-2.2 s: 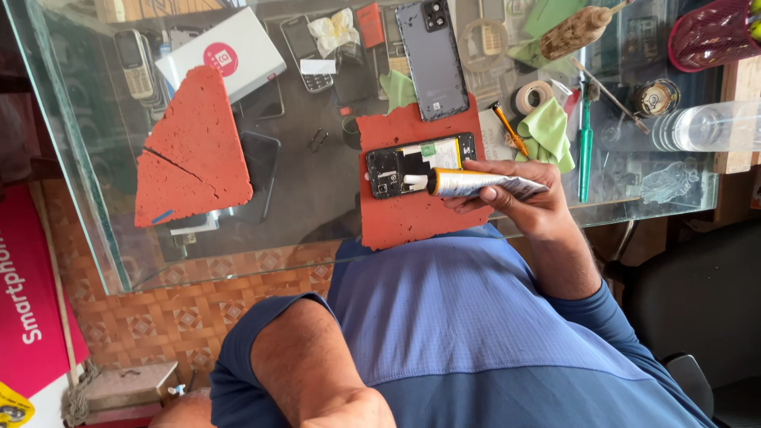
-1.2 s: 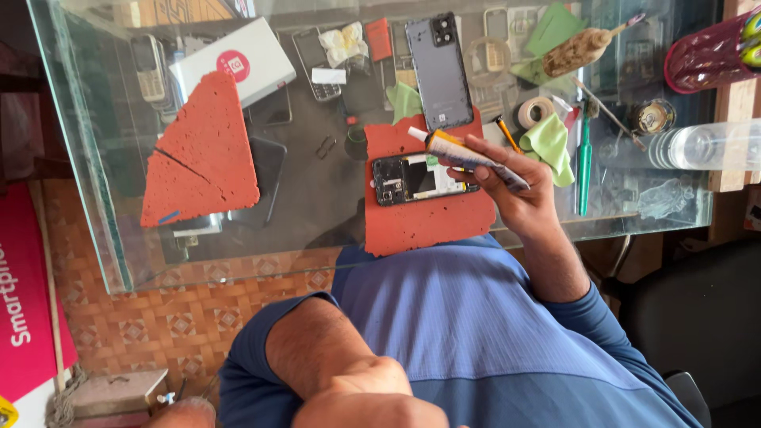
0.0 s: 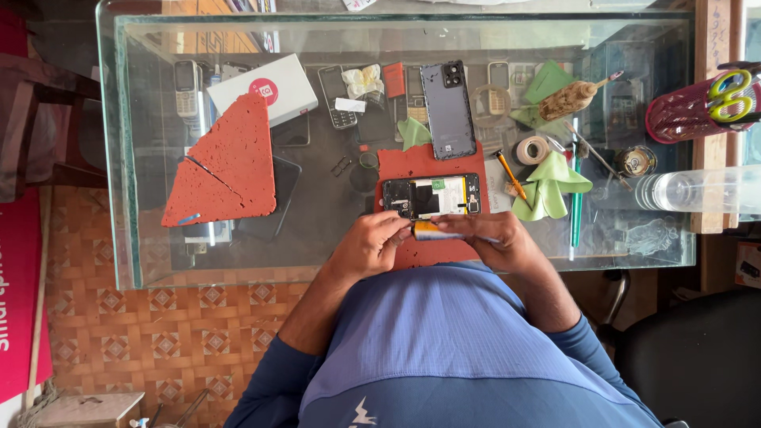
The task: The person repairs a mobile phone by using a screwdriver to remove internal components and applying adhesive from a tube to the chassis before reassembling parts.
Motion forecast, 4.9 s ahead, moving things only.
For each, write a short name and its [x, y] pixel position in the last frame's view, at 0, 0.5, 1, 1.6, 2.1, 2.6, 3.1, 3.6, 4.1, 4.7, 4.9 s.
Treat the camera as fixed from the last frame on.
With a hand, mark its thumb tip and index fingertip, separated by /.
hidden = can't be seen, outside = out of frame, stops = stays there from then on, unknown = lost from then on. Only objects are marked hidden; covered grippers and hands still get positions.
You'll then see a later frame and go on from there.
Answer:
adhesive tube with orange band: [452, 231] [440, 232] [451, 215] stops
left hand: [405, 232]/[407, 227] [397, 224]/[392, 226] [382, 179]/[384, 175] [376, 177]/[375, 180] [386, 204]/[370, 207] [391, 208]/[378, 209] [383, 200]/[373, 203] [387, 202]/[380, 205] [393, 206]/[377, 203] [381, 200]/[379, 196] [387, 208]/[387, 199]
right hand: [465, 237]/[442, 226] [447, 238]/[428, 223] [461, 220]/[445, 201] [459, 223]/[442, 204] [458, 222]/[442, 201] stops

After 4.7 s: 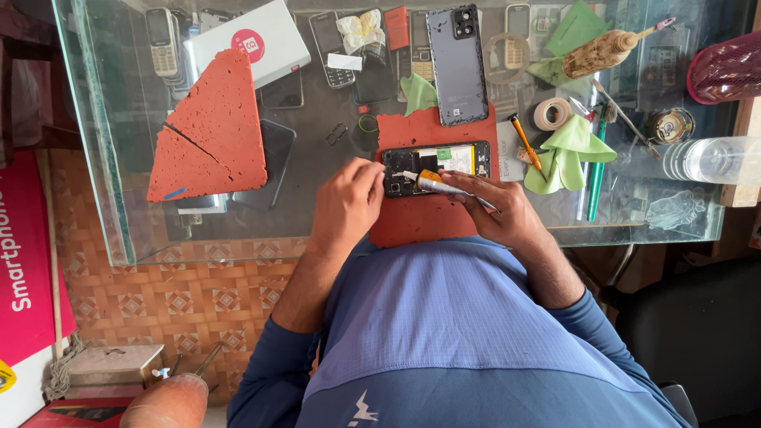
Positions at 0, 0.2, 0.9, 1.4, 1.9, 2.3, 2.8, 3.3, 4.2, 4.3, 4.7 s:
adhesive tube with orange band: [453, 188] [453, 189] [449, 205] [451, 205] [454, 205] [451, 207] [454, 202] [445, 178] [429, 170] stops
small white tube cap: [409, 175] [409, 176] hidden hidden hidden hidden [402, 194] [357, 174] [350, 172] stops
left hand: [380, 176]/[378, 172] [387, 185]/[387, 175] [400, 208]/[399, 200] [406, 202]/[396, 198] [399, 198]/[396, 203] [397, 194]/[392, 209] [394, 188]/[392, 200] [342, 162]/[352, 191] [331, 162]/[348, 186] [331, 163]/[348, 187] unknown
right hand: [458, 199]/[445, 176] [459, 199]/[446, 176] [456, 208]/[442, 196] [461, 208]/[444, 195] [460, 208]/[446, 197] [458, 208]/[445, 201] [460, 205]/[446, 193] [462, 185]/[441, 161] [452, 176]/[426, 153] stops

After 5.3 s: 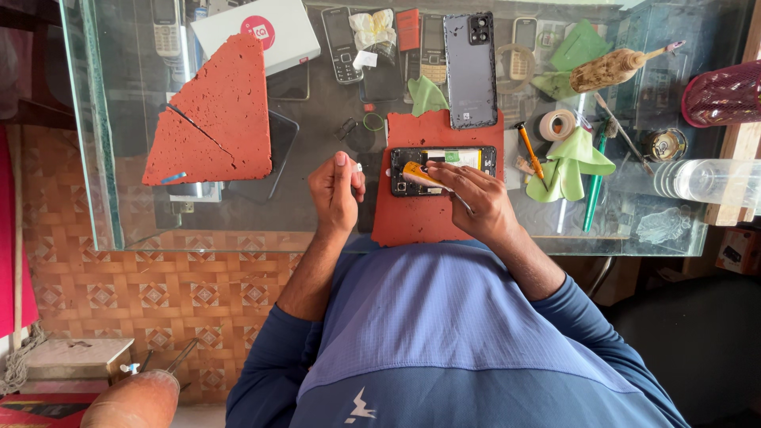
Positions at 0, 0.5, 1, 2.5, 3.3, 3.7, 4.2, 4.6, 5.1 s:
adhesive tube with orange band: [434, 181] [435, 190] [434, 199] [443, 207] [460, 208] [467, 211] [475, 211] [484, 212] [495, 213]
right hand: [454, 186]/[433, 166] [457, 195]/[434, 175] [455, 202]/[433, 185] [461, 209]/[444, 194] [479, 214]/[462, 194] [484, 214]/[469, 197] [493, 217]/[479, 198] [499, 218]/[488, 198] [506, 221]/[500, 201]

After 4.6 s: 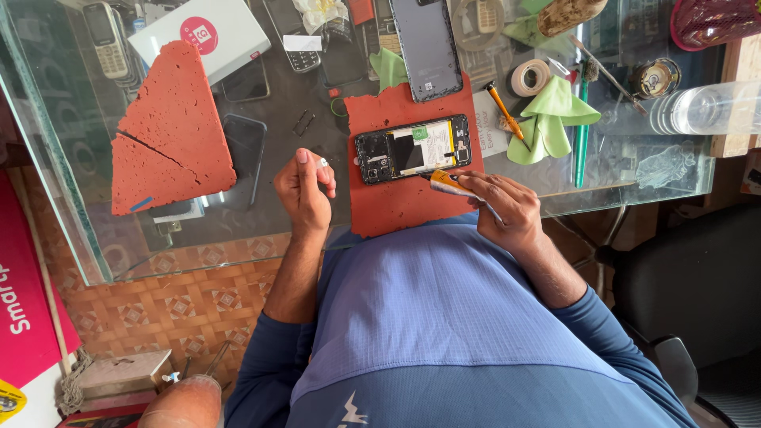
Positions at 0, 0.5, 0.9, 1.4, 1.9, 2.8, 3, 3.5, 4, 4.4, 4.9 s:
adhesive tube with orange band: [464, 190] [477, 189] [488, 188] [501, 185] [512, 184] [511, 160] [511, 157] [507, 145] [507, 144] [511, 157] [513, 168]
right hand: [483, 193]/[465, 176] [491, 195]/[479, 175] [505, 194]/[492, 175] [524, 197]/[505, 173] [536, 197]/[517, 170] [538, 179]/[519, 147] [538, 173]/[519, 142] [535, 160]/[515, 129] [534, 158]/[515, 129] [539, 174]/[520, 144] [541, 181]/[522, 153]

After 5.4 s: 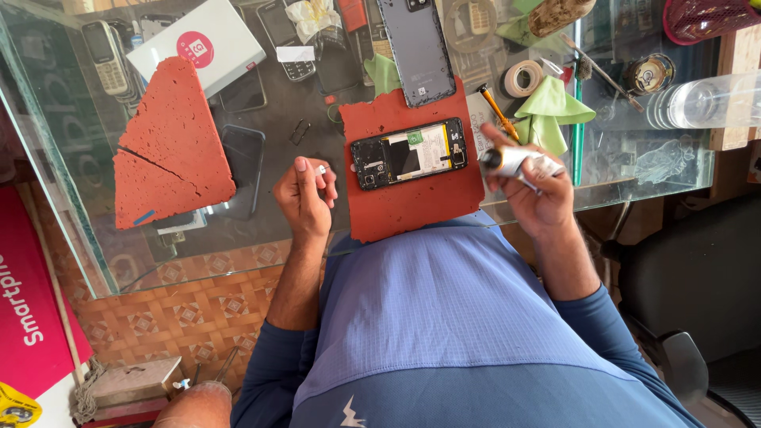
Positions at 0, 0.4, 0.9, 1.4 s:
adhesive tube with orange band: [521, 163] [503, 188] [514, 197] [477, 188]
right hand: [531, 163]/[517, 155] [511, 189]/[500, 184] [523, 198]/[506, 192] [487, 192]/[475, 186]

